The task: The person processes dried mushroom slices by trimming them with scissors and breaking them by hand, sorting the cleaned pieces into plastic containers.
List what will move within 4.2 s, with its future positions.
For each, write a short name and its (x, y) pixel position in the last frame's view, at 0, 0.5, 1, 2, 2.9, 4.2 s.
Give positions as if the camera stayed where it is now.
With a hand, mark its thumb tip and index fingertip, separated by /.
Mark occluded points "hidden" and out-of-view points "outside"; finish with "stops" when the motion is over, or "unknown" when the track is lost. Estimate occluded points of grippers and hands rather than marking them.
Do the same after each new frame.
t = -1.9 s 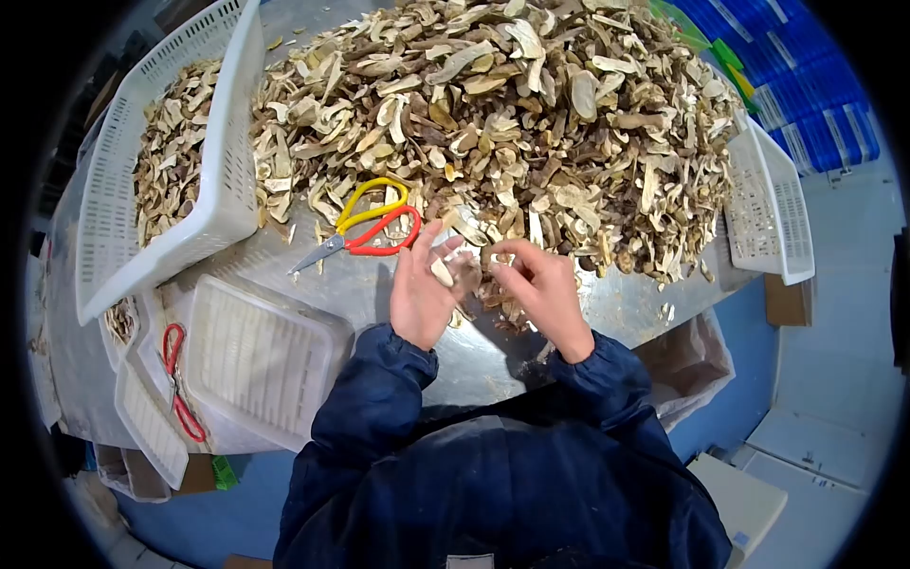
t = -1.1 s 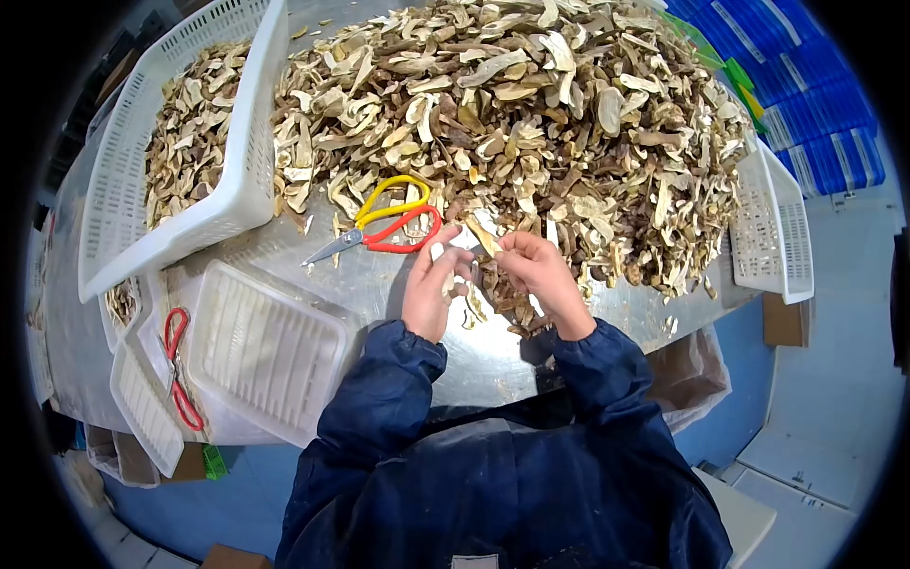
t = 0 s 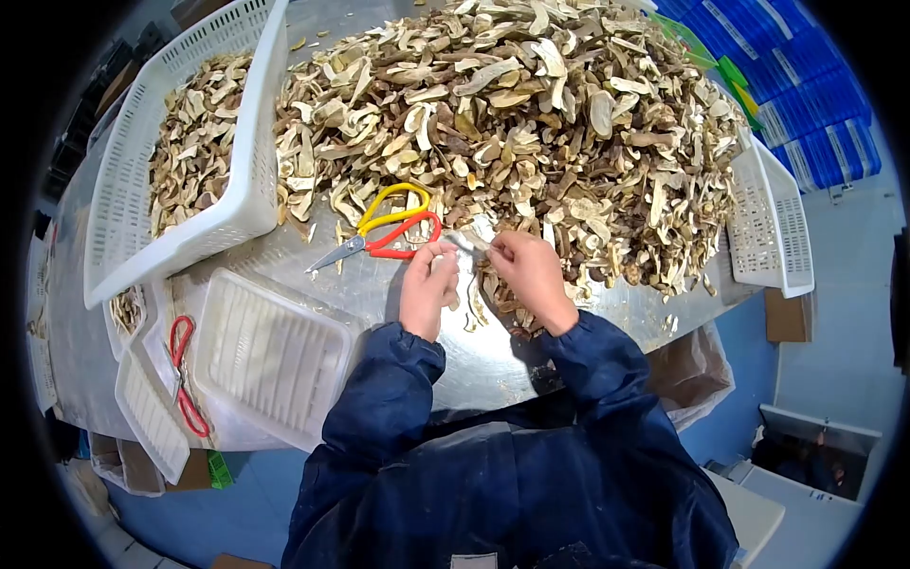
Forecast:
handful of dried mushroom slices: (435, 265) (477, 301) (464, 311) (504, 323) (501, 310) (447, 299)
left hand: (449, 254)/(454, 245) (488, 284)/(494, 285) (460, 272)/(464, 283) (508, 287)/(535, 290) (523, 310)/(532, 297) (446, 276)/(453, 271)
right hand: (491, 252)/(498, 250) (512, 303)/(512, 302) (566, 297)/(565, 292) (582, 317)/(586, 315) (553, 325)/(539, 324) (555, 310)/(554, 314)

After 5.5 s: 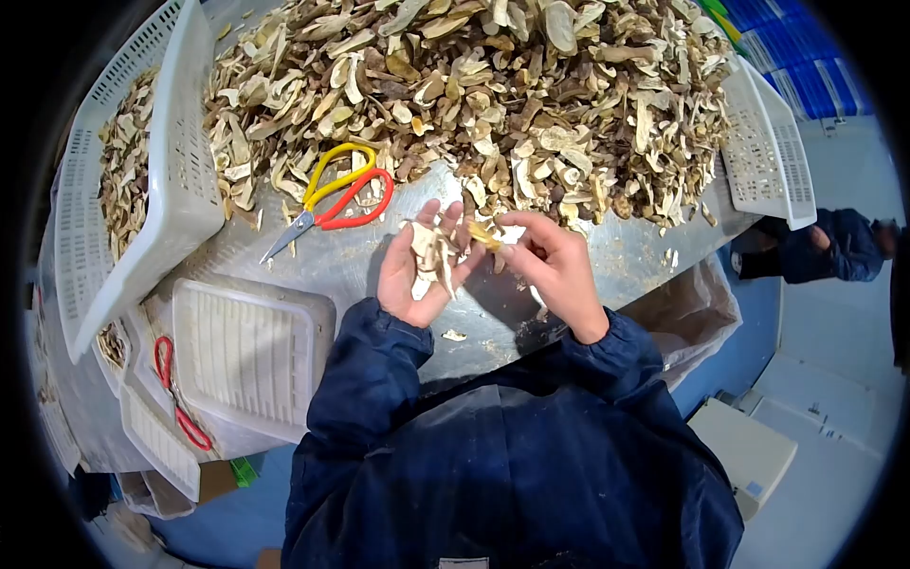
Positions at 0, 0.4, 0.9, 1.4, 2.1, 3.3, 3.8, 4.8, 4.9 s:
handful of dried mushroom slices: (431, 257) (410, 251) (415, 254) (438, 275) (430, 271) (441, 259) (440, 256) (428, 269) (434, 267)
left hand: (409, 226)/(433, 201) (382, 221)/(396, 199) (392, 222)/(407, 207) (455, 247)/(463, 240) (434, 236)/(441, 234) (465, 253)/(468, 238) (474, 255)/(477, 247) (409, 233)/(422, 229) (415, 236)/(426, 226)
right hand: (503, 248)/(504, 235) (501, 223)/(508, 223) (474, 220)/(484, 225) (484, 247)/(480, 272) (470, 275)/(475, 276) (484, 254)/(487, 248) (481, 255)/(486, 266) (593, 208)/(596, 191) (580, 216)/(583, 201)

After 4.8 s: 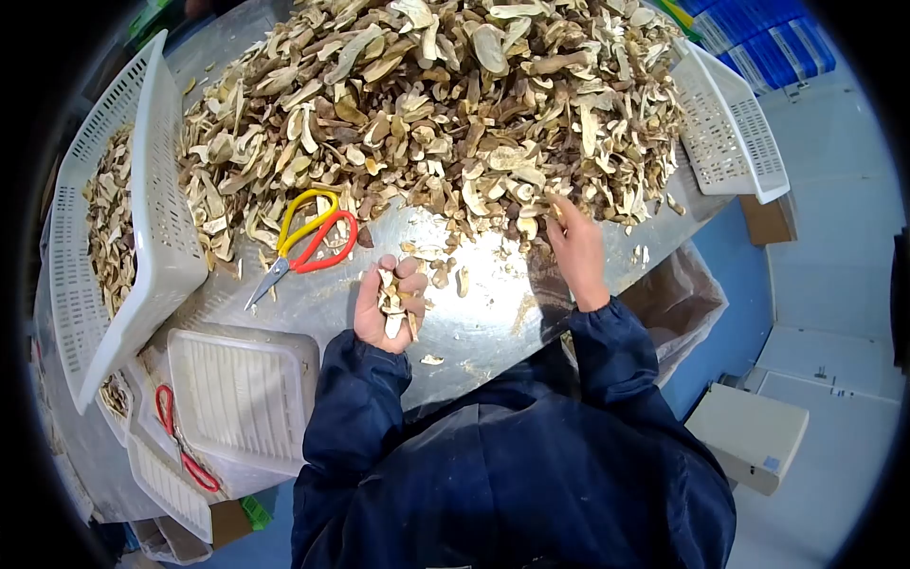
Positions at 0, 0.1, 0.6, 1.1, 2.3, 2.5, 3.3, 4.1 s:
handful of dried mushroom slices: (394, 300) (400, 297) (402, 293) (428, 294) (212, 411) (232, 398) stops
long pale mushroom slice: hidden (526, 227) (509, 225) (425, 301) hidden hidden hidden hidden
yellowish mushroom piece: hidden hidden hidden hidden (489, 264) (484, 272) (487, 318) (472, 331)
left hand: (372, 269)/(384, 263) (378, 271)/(388, 260) (377, 269)/(393, 247) (404, 268)/(426, 238) (196, 388)/(181, 372) (275, 357)/(258, 330) (476, 325)/(481, 307) (490, 273)/(505, 265)
right hand: (549, 219)/(550, 202) (537, 229)/(538, 214) (517, 229)/(497, 224) (534, 219)/(528, 212) (506, 266)/(496, 243) (506, 272)/(498, 249) (497, 322)/(493, 322) (545, 240)/(545, 232)

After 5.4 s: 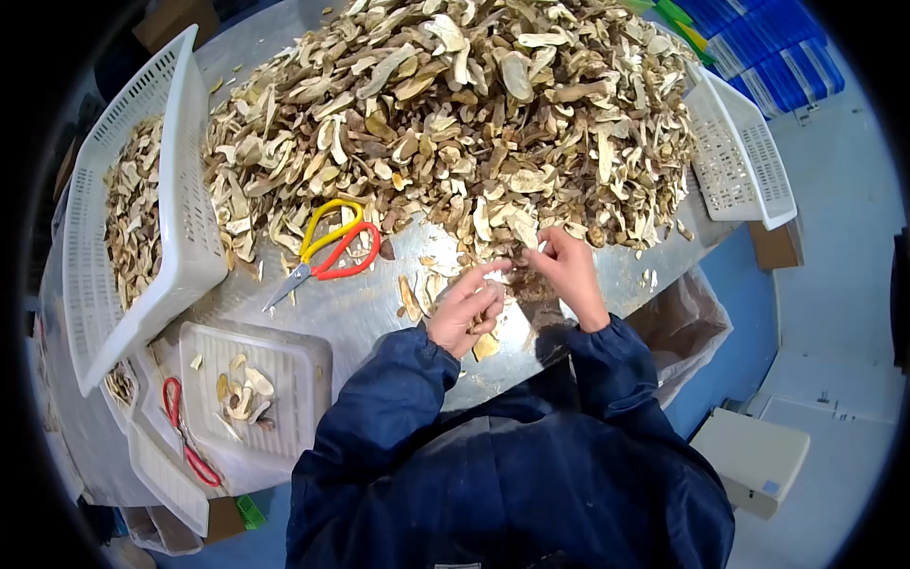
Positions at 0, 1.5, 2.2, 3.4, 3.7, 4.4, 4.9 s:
left hand: (495, 289)/(506, 266) (490, 285)/(492, 280) (467, 270)/(482, 280) (498, 297)/(512, 292) (477, 291)/(496, 258) (474, 268)/(505, 266) (452, 265)/(477, 266)
right hand: (528, 254)/(535, 246) (503, 300)/(511, 302) (512, 306)/(513, 325) (538, 280)/(538, 286) (538, 266)/(542, 264) (540, 280)/(537, 260) (515, 282)/(520, 275)

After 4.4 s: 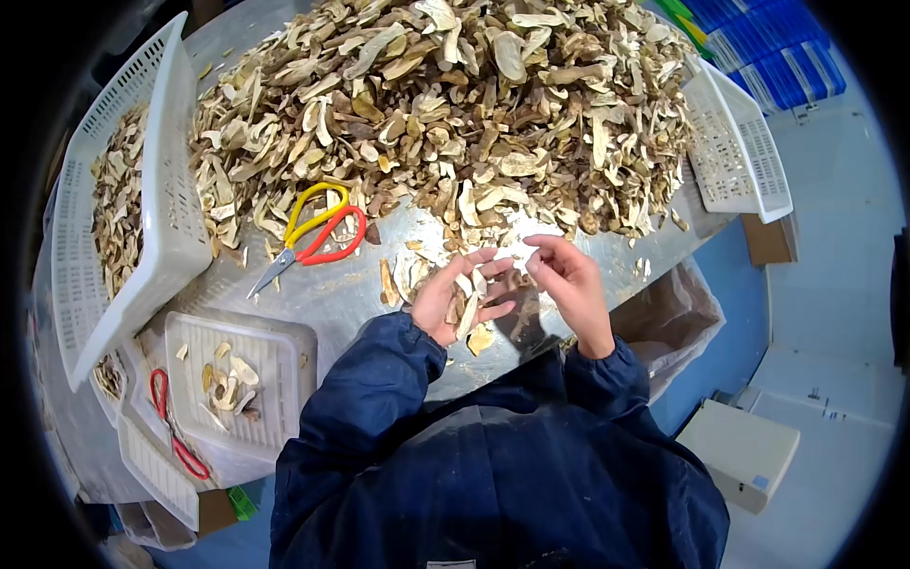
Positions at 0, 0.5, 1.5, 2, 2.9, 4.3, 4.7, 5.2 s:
left hand: (462, 253)/(494, 251) (440, 250)/(465, 251) (463, 257)/(476, 262) (451, 256)/(461, 259) (472, 264)/(488, 272) (440, 251)/(458, 263) (445, 252)/(458, 256) (436, 249)/(449, 258)
right hand: (530, 266)/(527, 245) (504, 268)/(510, 261) (520, 241)/(515, 249) (480, 271)/(491, 260) (487, 282)/(494, 291) (508, 220)/(520, 213) (509, 227)/(518, 227) (506, 230)/(507, 225)

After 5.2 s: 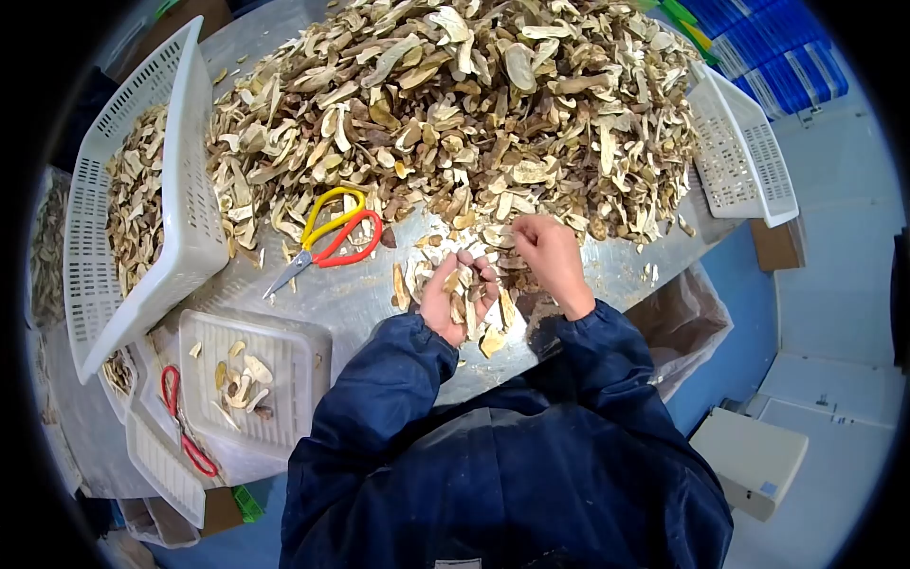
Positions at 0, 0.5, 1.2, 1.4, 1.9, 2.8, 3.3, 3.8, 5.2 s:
handful of dried mushroom slices: (465, 294) (464, 296) (481, 303) (483, 306) (244, 380) (250, 402) stops
dark-capped mushroom slice: hidden hidden (504, 231) (522, 237) (507, 258) (503, 314) (491, 278) (480, 291) hidden
left hand: (450, 253)/(462, 261) (446, 253)/(457, 263) (467, 263)/(489, 263) (470, 265)/(490, 264) (226, 371)/(237, 349) (470, 288)/(486, 295) (475, 289)/(474, 284) (473, 289)/(476, 309) (465, 279)/(481, 275)
right hand: (518, 235)/(519, 230) (513, 246)/(519, 239) (526, 238)/(526, 226) (530, 234)/(533, 230) (531, 257)/(529, 254) (524, 308)/(519, 306) (511, 279)/(517, 276) (483, 297)/(490, 305) (483, 293)/(487, 307)

